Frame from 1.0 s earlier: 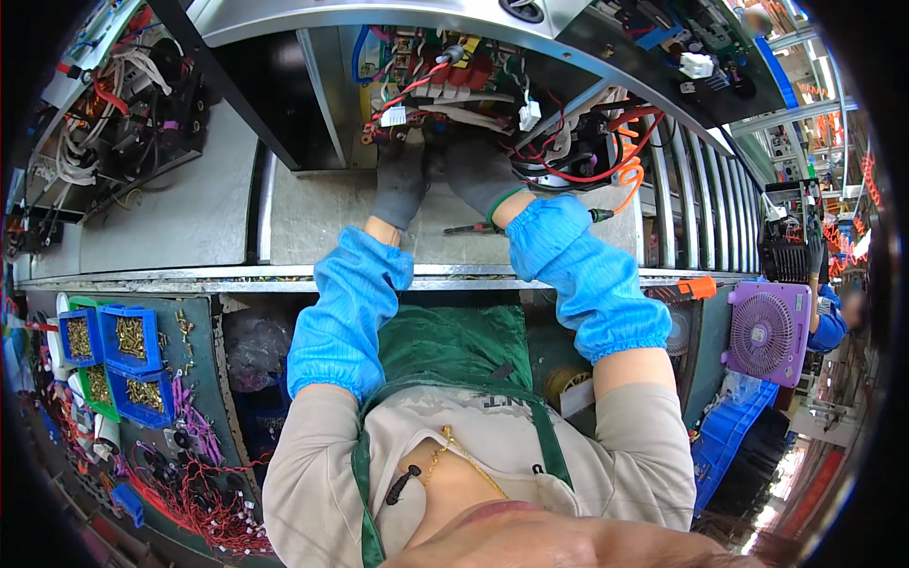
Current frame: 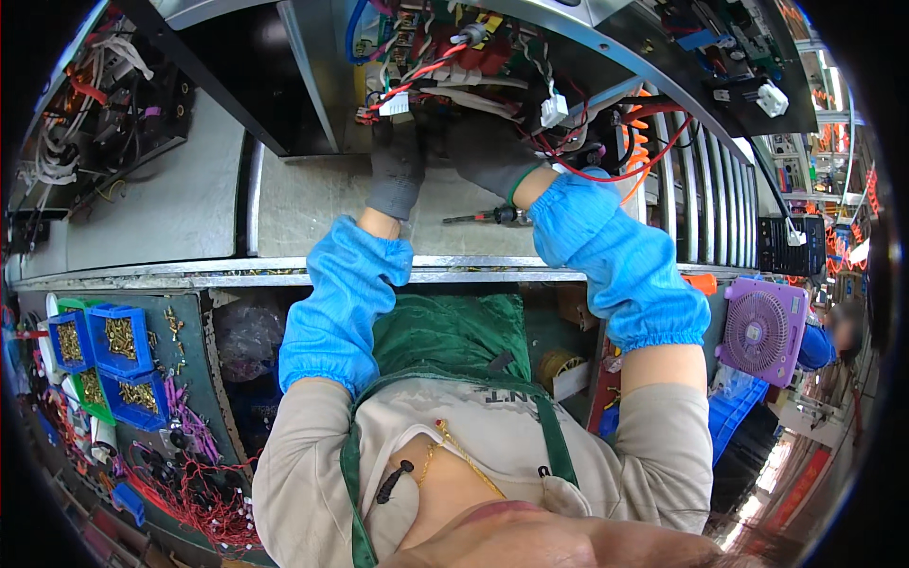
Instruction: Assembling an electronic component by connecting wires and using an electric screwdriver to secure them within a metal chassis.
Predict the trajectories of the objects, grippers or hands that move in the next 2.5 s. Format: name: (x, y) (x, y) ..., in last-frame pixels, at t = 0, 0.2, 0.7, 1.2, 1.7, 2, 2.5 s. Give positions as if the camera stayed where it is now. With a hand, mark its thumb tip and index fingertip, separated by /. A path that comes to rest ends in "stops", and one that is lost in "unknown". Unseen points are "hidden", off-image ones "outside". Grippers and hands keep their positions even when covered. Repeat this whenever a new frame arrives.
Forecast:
right hand: (457, 151)/(459, 150) (446, 148)/(446, 145) (443, 151)/(441, 134) (436, 150)/(438, 131) (446, 154)/(448, 144) (442, 157)/(440, 138) (439, 153)/(438, 130)

